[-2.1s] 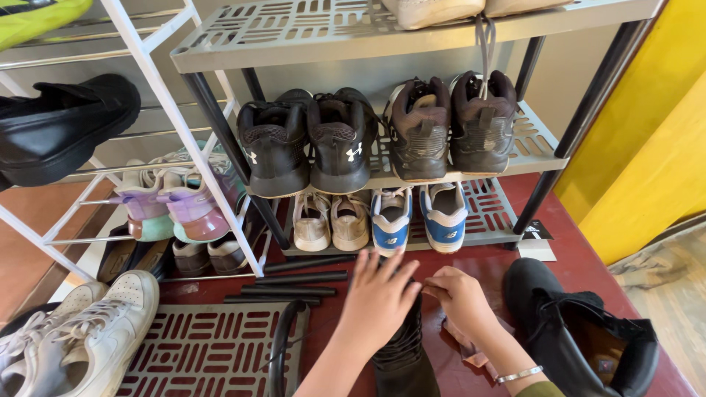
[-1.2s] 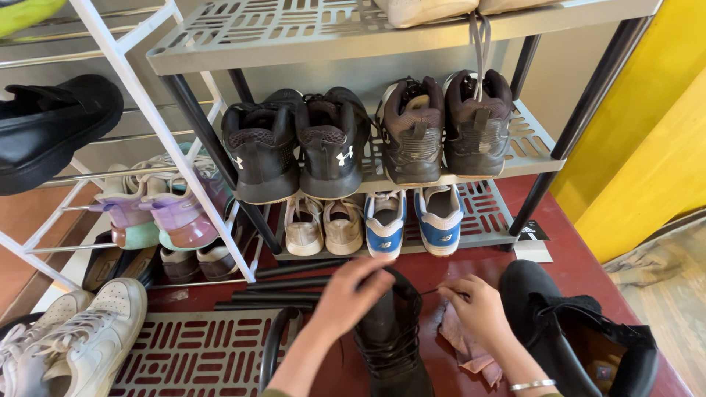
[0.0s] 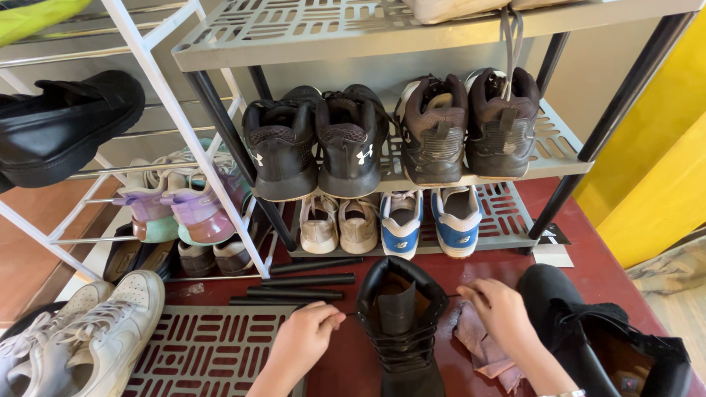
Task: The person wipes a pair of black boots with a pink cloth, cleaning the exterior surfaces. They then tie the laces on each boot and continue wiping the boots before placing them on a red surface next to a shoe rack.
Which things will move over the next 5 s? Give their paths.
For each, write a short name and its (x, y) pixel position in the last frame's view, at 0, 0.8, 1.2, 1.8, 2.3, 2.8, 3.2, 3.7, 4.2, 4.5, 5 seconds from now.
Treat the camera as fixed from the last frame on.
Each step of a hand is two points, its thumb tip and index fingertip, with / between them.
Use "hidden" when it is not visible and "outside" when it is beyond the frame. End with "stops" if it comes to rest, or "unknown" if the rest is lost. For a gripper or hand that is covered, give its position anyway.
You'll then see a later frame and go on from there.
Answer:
left hand: (339, 316)/(337, 322) (380, 316)/(375, 329) (357, 314)/(345, 294) (425, 308)/(436, 287) (422, 302)/(425, 304) (424, 301)/(428, 300) (369, 304)/(354, 309) (358, 307)/(361, 306) (337, 289)/(344, 290) (340, 300)/(339, 300) (326, 310)/(325, 316)
right hand: (461, 293)/(466, 289) (394, 309)/(430, 299) (411, 317)/(436, 293) (447, 309)/(445, 306) (453, 295)/(450, 292) (461, 289)/(460, 285) (456, 293)/(466, 272) (368, 317)/(378, 306) (368, 319)/(380, 317) (381, 314)/(393, 296) (460, 301)/(455, 298)

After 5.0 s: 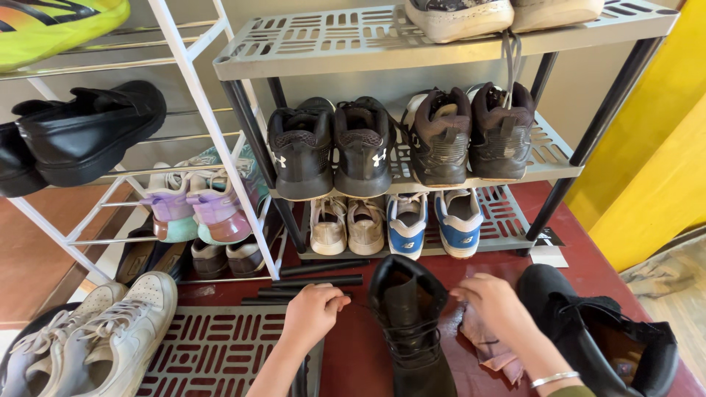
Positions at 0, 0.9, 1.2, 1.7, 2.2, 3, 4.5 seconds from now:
black lace-up boot: (411, 331) (409, 320) (410, 319) (408, 322) (412, 320) (411, 313) (417, 340)
left hand: (341, 301)/(339, 307) (385, 337)/(398, 340) (407, 358)/(409, 346) (407, 355)/(415, 355) (409, 353)/(413, 370) (409, 350)/(401, 344) (378, 326)/(386, 318)
right hand: (467, 294)/(462, 292) (417, 346)/(435, 321) (410, 351)/(411, 349) (417, 372)/(414, 366) (417, 369)/(425, 344) (402, 326)/(414, 342) (487, 327)/(480, 331)

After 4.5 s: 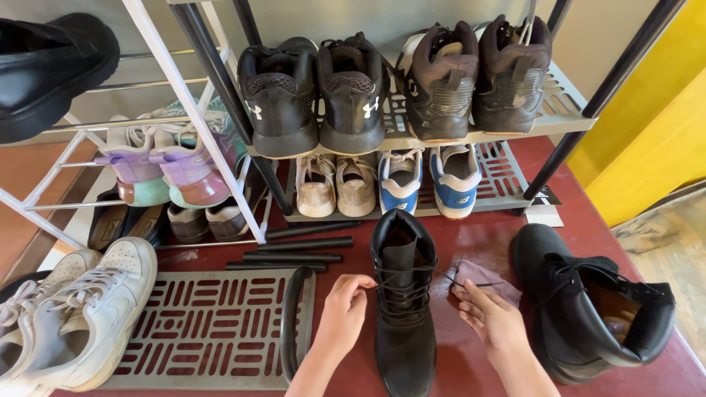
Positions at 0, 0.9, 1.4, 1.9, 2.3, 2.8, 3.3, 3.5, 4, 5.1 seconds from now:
left hand: (363, 289)/(371, 280) (405, 278)/(406, 281) (402, 281)/(401, 287) (386, 275)/(386, 284) (375, 278)/(376, 298) (390, 273)/(397, 274) (394, 274)/(403, 266) (394, 278)/(403, 267) (389, 286)/(403, 268) (398, 277)/(405, 265)
right hand: (472, 286)/(465, 289) (439, 303)/(474, 284) (424, 292)/(417, 292) (432, 272)/(431, 276) (434, 292)/(437, 302) (427, 285)/(419, 294) (419, 270)/(421, 261) (420, 272)/(421, 260) (411, 275)/(417, 266) (428, 274)/(422, 269)

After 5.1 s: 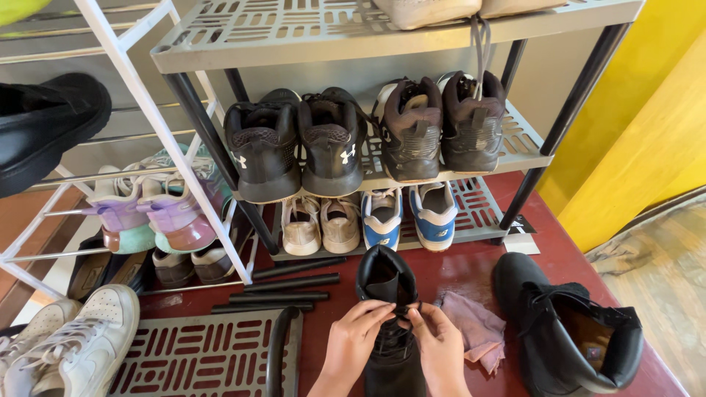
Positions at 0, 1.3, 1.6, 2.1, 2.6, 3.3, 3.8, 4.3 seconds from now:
right hand: (415, 312)/(409, 306) (400, 318)/(400, 308) (400, 308)/(402, 301) (392, 318)/(393, 298) (398, 320)/(397, 312) (392, 329)/(397, 313) (392, 329)/(400, 308) (401, 328)/(398, 309)

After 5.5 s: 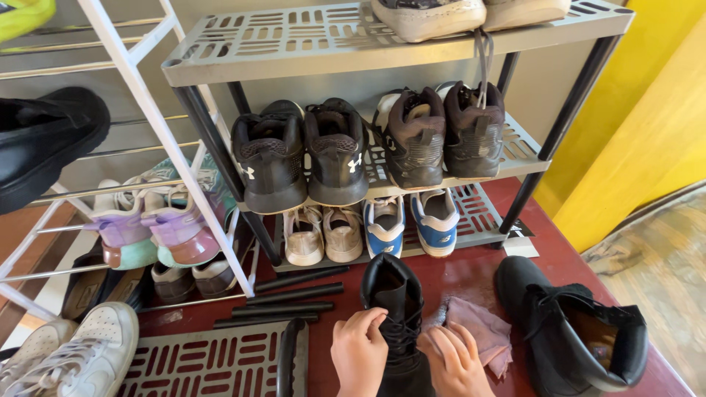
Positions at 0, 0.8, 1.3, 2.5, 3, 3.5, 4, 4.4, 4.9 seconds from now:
pink cloth: (483, 331) (476, 336) (401, 386) outside outside outside outside (402, 392) outside
left hand: (379, 318)/(383, 312) (382, 358)/(350, 327) (428, 390)/(404, 351) outside/(379, 359) outside/(377, 373) outside/(373, 376) outside/(373, 376) outside/(374, 380) outside/(370, 379)
right hand: (424, 348)/(422, 337) (471, 365)/(478, 337) outside/(397, 384) outside outside/(385, 390) outside/(399, 392) outside/(398, 396) outside/(393, 389) outside

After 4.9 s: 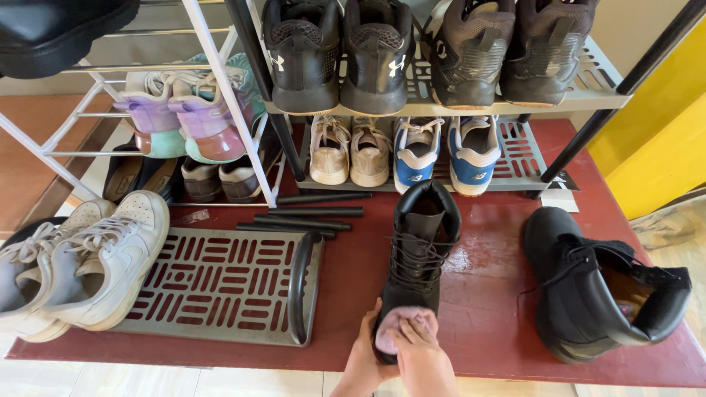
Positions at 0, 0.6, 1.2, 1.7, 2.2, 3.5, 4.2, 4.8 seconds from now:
black lace-up boot: (417, 262) (415, 260) (413, 259) (415, 264) (406, 274) (456, 273) (369, 292) (423, 262)
pink cloth: (402, 326) (393, 309) (395, 316) (414, 332) (559, 322) (620, 296) (621, 288) (624, 284)
left hand: (412, 365)/(378, 303) (405, 369)/(376, 309) (406, 363)/(377, 304) (401, 359)/(376, 299) (388, 319)/(373, 281) (462, 270)/(476, 248) (326, 300)/(311, 284) (385, 271)/(407, 241)
right hand: (400, 347)/(391, 325) (397, 343)/(387, 316) (400, 348)/(386, 320) (426, 352)/(408, 332) (564, 347)/(575, 316) (595, 308)/(618, 282) (597, 300)/(617, 269) (608, 303)/(606, 266)

